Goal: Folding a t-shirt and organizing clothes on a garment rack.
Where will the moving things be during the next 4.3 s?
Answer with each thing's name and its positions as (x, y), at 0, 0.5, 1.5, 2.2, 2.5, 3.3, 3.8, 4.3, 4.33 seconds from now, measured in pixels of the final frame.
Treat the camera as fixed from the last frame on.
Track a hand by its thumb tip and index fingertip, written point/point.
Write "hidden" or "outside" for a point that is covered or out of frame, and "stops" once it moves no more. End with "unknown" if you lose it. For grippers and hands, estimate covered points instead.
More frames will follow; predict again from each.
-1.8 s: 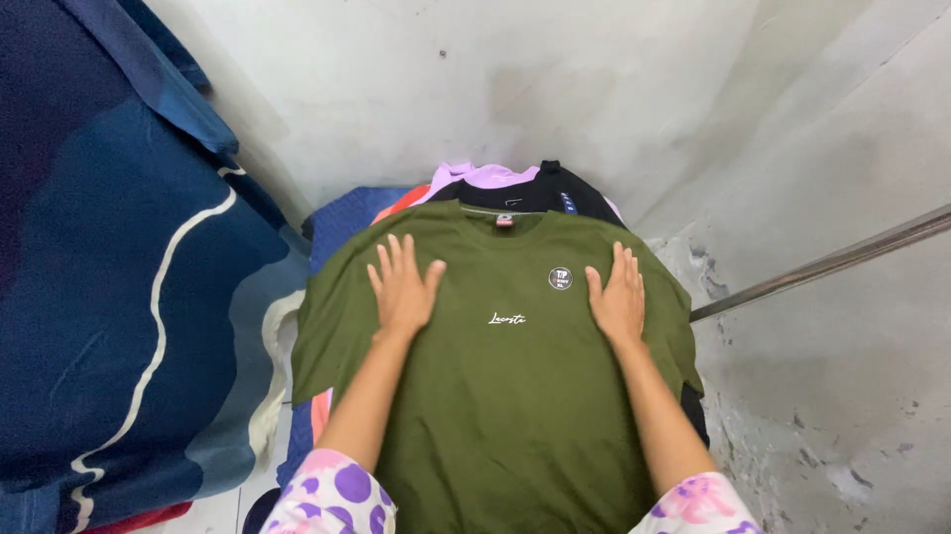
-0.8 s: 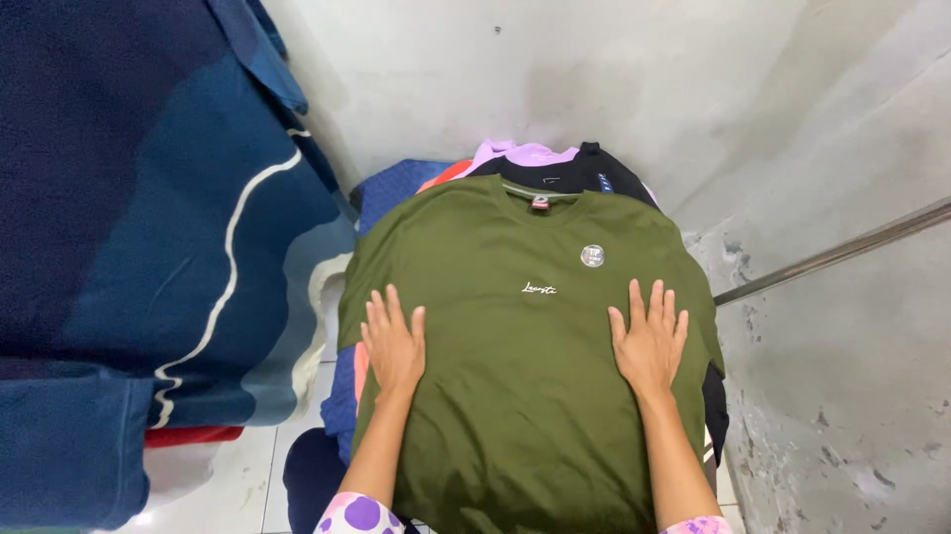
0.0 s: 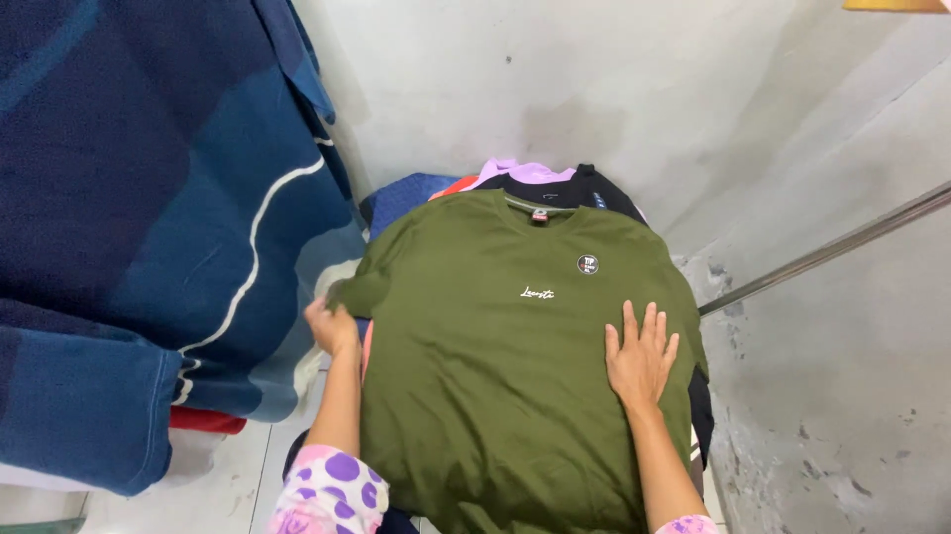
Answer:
olive green t-shirt: (517, 356) (523, 360) (523, 360) (515, 361) (516, 366) (525, 372) (521, 381) stops
left hand: (345, 302)/(328, 295) (452, 285)/(431, 262) (444, 338)/(415, 312) (373, 382)/(356, 374) (362, 378)/(358, 383) (366, 387)/(356, 388) (517, 391)/(502, 352) (408, 375)/(377, 352) (409, 376)/(378, 353)
right hand: (610, 327)/(627, 306) (611, 328)/(627, 306) (594, 340)/(604, 317) (651, 393)/(678, 375) (672, 381)/(674, 382) (696, 403)/(702, 412) (536, 392)/(537, 357) (639, 397)/(666, 374) (638, 397)/(666, 374)

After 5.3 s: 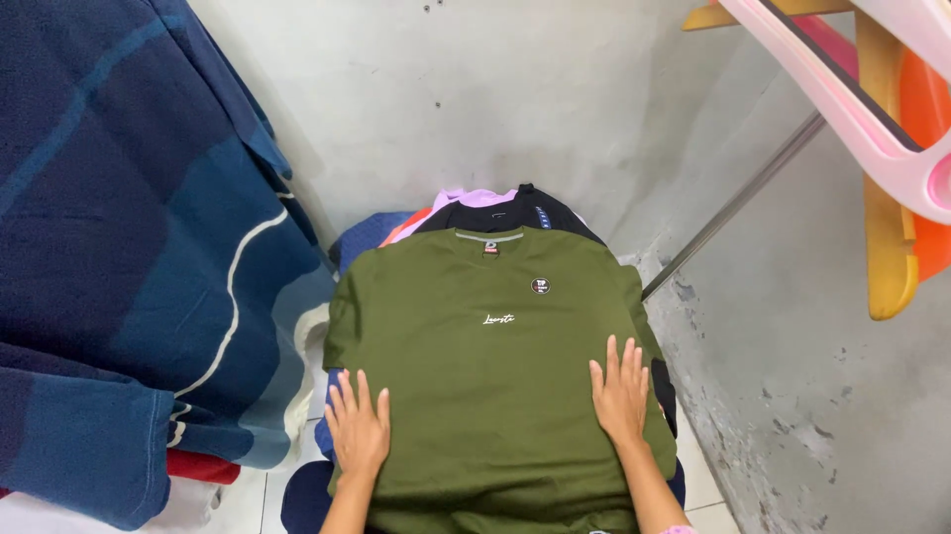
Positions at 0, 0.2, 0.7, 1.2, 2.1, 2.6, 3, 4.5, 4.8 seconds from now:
left hand: (386, 392)/(358, 371) (439, 403)/(409, 371) (505, 353)/(490, 324) (490, 306)/(472, 281) (462, 313)/(443, 289) (381, 380)/(352, 368) (362, 398)/(366, 404) (389, 357)/(360, 338) (365, 376)/(350, 371)
right hand: (593, 366)/(614, 338) (557, 380)/(575, 349) (504, 356)/(508, 321) (510, 297)/(520, 276) (579, 319)/(594, 297) (621, 368)/(633, 348) (669, 395)/(667, 394) (624, 337)/(641, 319) (640, 367)/(657, 354)

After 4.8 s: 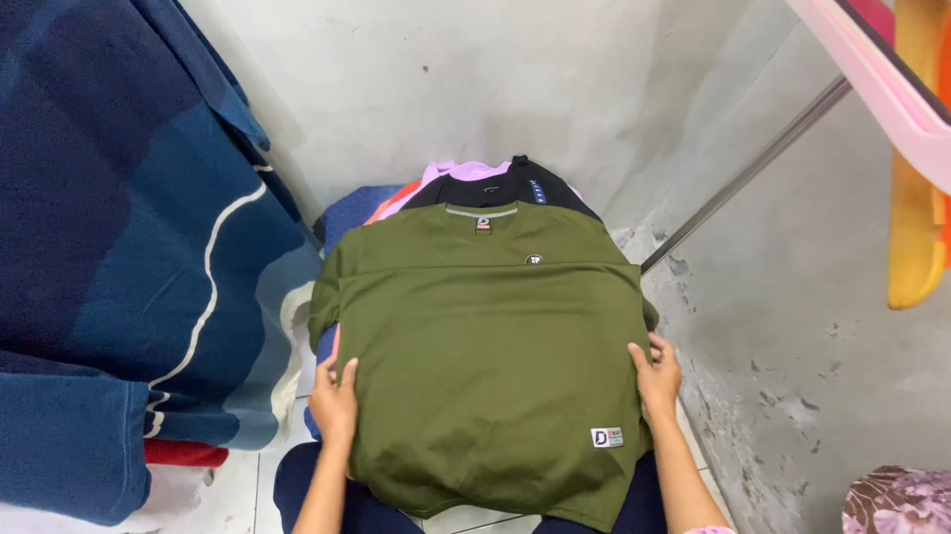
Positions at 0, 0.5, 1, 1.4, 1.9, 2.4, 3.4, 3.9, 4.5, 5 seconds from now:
olive green t-shirt: (487, 356) (490, 331) (492, 333) (483, 327) (479, 330) stops
left hand: (353, 363)/(338, 358) (319, 272)/(312, 266) (347, 359)/(343, 360) (335, 400)/(333, 405) (332, 414)/(330, 417) (333, 418)/(332, 421) (493, 372)/(474, 340) (420, 371)/(388, 350) (513, 386)/(510, 356) (400, 383)/(368, 360)
right hand: (633, 348)/(650, 335) (664, 265)/(667, 253) (642, 346)/(641, 341) (661, 386)/(662, 372) (613, 437)/(619, 380) (662, 423)/(664, 401) (522, 364)/(534, 333) (583, 371)/(604, 345) (519, 382)/(516, 351) (584, 373)/(607, 347)

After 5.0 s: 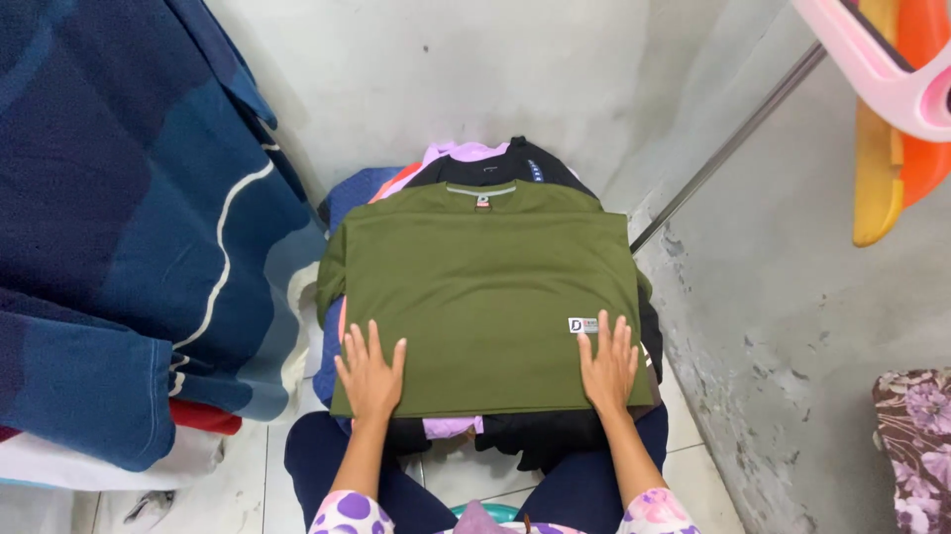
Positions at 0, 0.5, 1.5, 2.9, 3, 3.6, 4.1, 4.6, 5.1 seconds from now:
left hand: (405, 343)/(374, 322) (501, 325)/(491, 295) (483, 292)/(470, 265) (488, 250)/(484, 228) (487, 249)/(480, 227) (435, 244)/(409, 223) (403, 238)/(374, 228) (384, 243)/(358, 235) (422, 275)/(390, 257)
right hand: (580, 336)/(603, 313) (504, 332)/(502, 301) (514, 294)/(520, 269) (493, 254)/(493, 231) (494, 249)/(498, 228) (552, 247)/(569, 224) (566, 244)/(590, 232) (578, 243)/(598, 235) (554, 253)/(573, 234)

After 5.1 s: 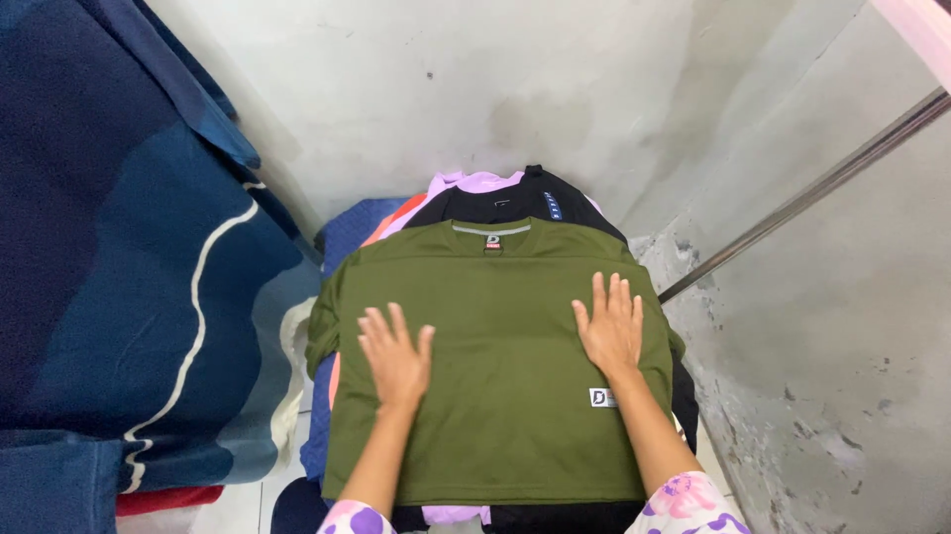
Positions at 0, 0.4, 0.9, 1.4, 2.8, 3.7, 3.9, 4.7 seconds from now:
left hand: (429, 328)/(394, 306) (502, 312)/(497, 284) (496, 294)/(492, 266) (434, 288)/(403, 265) (447, 347)/(422, 318) (461, 388)/(434, 356) (415, 382)/(384, 360) (443, 431)/(412, 399)
right hand: (576, 302)/(597, 278) (508, 312)/(511, 284) (507, 297)/(508, 270) (564, 291)/(584, 264) (571, 341)/(583, 312) (552, 374)/(564, 341) (591, 374)/(607, 344) (576, 417)/(593, 380)

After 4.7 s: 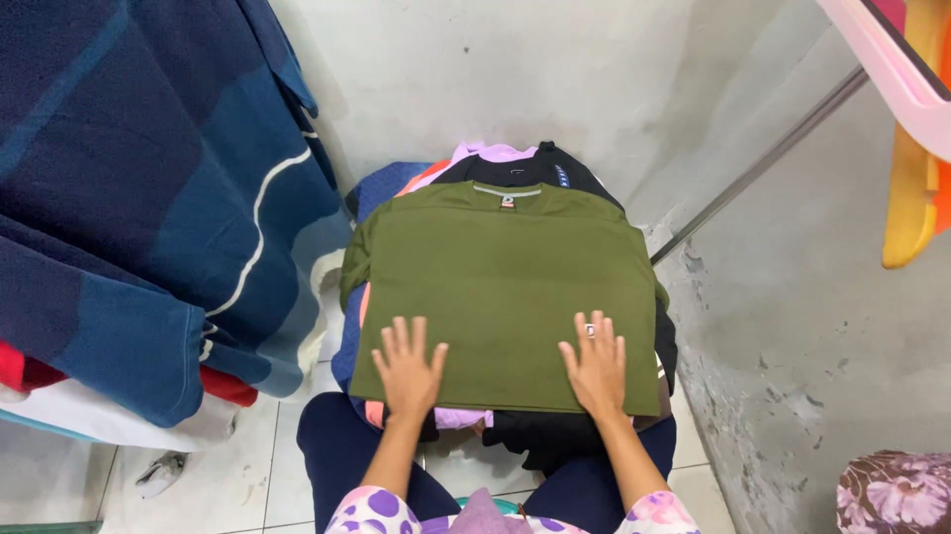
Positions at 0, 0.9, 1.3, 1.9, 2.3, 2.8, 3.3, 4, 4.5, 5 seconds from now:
olive green t-shirt: (505, 303) (505, 303) (505, 303) (505, 303) (505, 303) (505, 303) (505, 303) (499, 299) (502, 324) (499, 324)
left hand: (445, 349)/(420, 322) (489, 364)/(470, 328) (504, 335)/(501, 303) (503, 278)/(502, 254) (503, 254)/(497, 231) (420, 248)/(391, 231) (395, 300)/(371, 282) (355, 342)/(350, 357) (348, 399)/(336, 403) (497, 350)/(478, 317)
right hand: (561, 344)/(577, 316) (514, 360)/(525, 326) (508, 325)/(509, 297) (510, 275)/(513, 254) (511, 255)/(515, 234) (570, 248)/(589, 231) (609, 294)/(631, 274) (649, 366)/(651, 346) (656, 415)/(656, 400) (518, 356)/(524, 322)

